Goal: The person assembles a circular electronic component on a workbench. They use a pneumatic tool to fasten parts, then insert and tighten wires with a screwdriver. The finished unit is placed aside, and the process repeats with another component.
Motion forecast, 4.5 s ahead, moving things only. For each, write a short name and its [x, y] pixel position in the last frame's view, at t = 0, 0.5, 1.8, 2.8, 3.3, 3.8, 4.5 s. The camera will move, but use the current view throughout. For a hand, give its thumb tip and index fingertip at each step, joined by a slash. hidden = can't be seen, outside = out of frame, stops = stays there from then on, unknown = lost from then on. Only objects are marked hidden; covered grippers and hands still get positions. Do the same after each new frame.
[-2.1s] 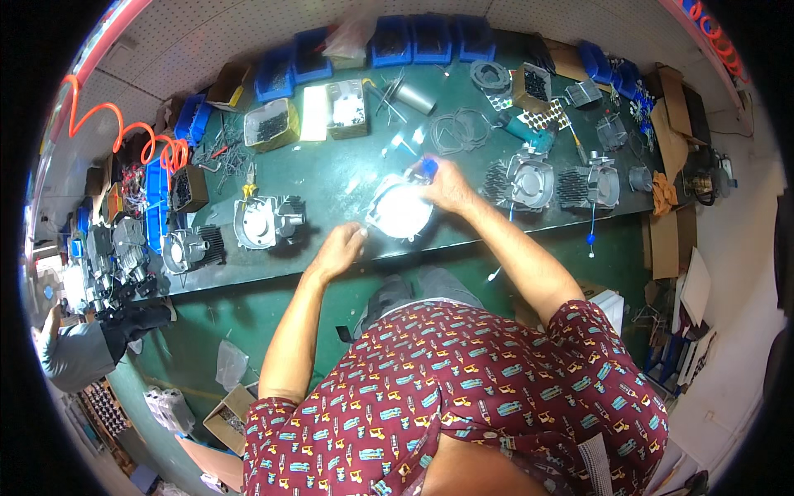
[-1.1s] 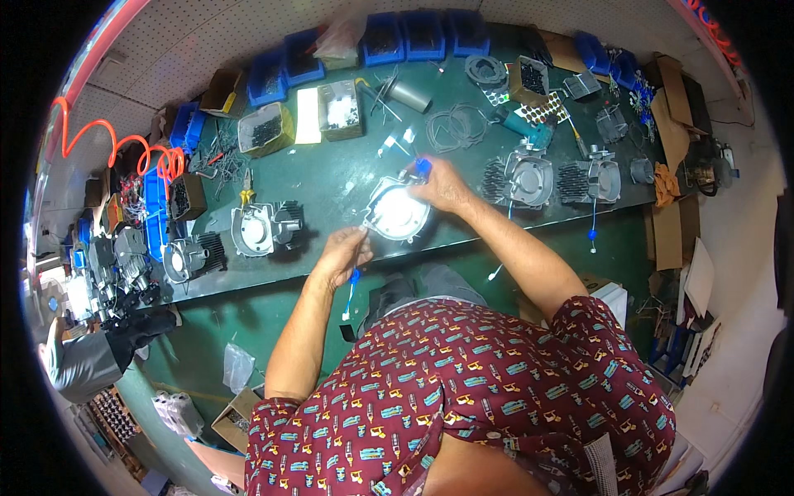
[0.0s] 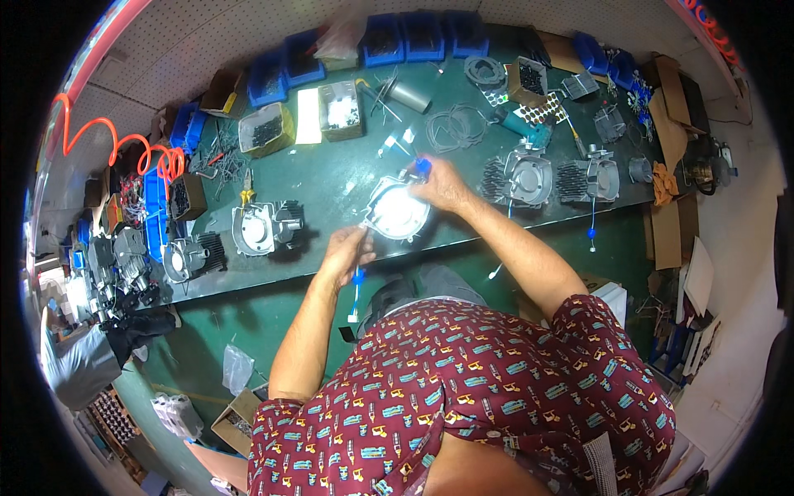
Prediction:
wire with blue bead and white plug: [359, 275] [360, 274] hidden [330, 270] stops
wire with blue bead and white plug: [422, 165] [422, 164] [466, 133] [266, 264] [206, 280] [238, 259] [251, 267]
wire with blue bead and white plug: [424, 167] [425, 166] [469, 135] [311, 252] [313, 222] [314, 209] [286, 181]
left hand: [366, 227]/[369, 233] [366, 226]/[369, 232] [361, 229]/[359, 222] [246, 270]/[270, 261] [176, 268]/[206, 264] [235, 253]/[236, 235] [250, 267]/[256, 267]
right hand: [409, 190]/[412, 170] [409, 189]/[410, 170] [447, 135]/[450, 147] [274, 252]/[261, 242] [282, 205]/[275, 193] [293, 227]/[308, 204] [290, 199]/[280, 177]

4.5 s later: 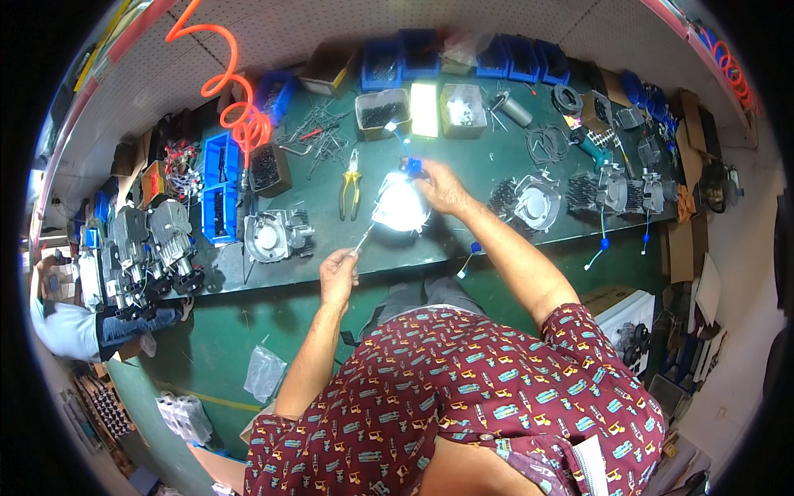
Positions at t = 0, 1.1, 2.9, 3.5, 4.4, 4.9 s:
wire with blue bead and white plug: [355, 253] [337, 254] [363, 271] [357, 288] [363, 275] [359, 268]
wire with blue bead and white plug: [413, 166] [411, 166] [400, 173] [392, 173] stops
left hand: [356, 253]/[359, 253] [374, 231]/[371, 226] [365, 232]/[370, 235] [369, 237]/[369, 242] [357, 234]/[363, 235] [364, 234]/[366, 235]
right hand: [416, 184]/[406, 161] [413, 185]/[405, 163] [404, 186]/[396, 165] stops

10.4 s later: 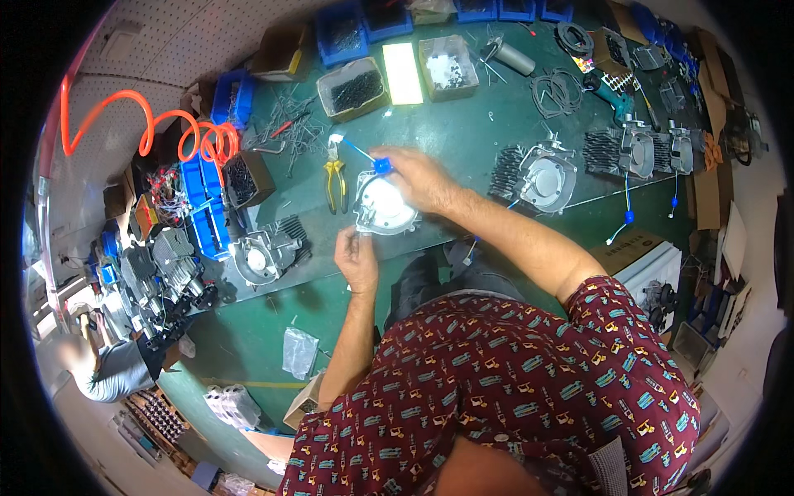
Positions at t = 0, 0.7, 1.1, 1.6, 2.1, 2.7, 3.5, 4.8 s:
wire with blue bead and white plug: [382, 166] [442, 115] [335, 287] [265, 324] [258, 279] hidden hidden hidden
left hand: [366, 230]/[361, 229] [367, 232]/[369, 224] [280, 261]/[290, 249] [237, 289]/[243, 282] [260, 274]/[263, 271] [266, 270]/[273, 268] stops
right hand: [390, 176]/[374, 154] [418, 130]/[407, 121] [311, 296]/[280, 289] [294, 261]/[290, 211] [291, 230]/[276, 199] [288, 235]/[274, 210] stops

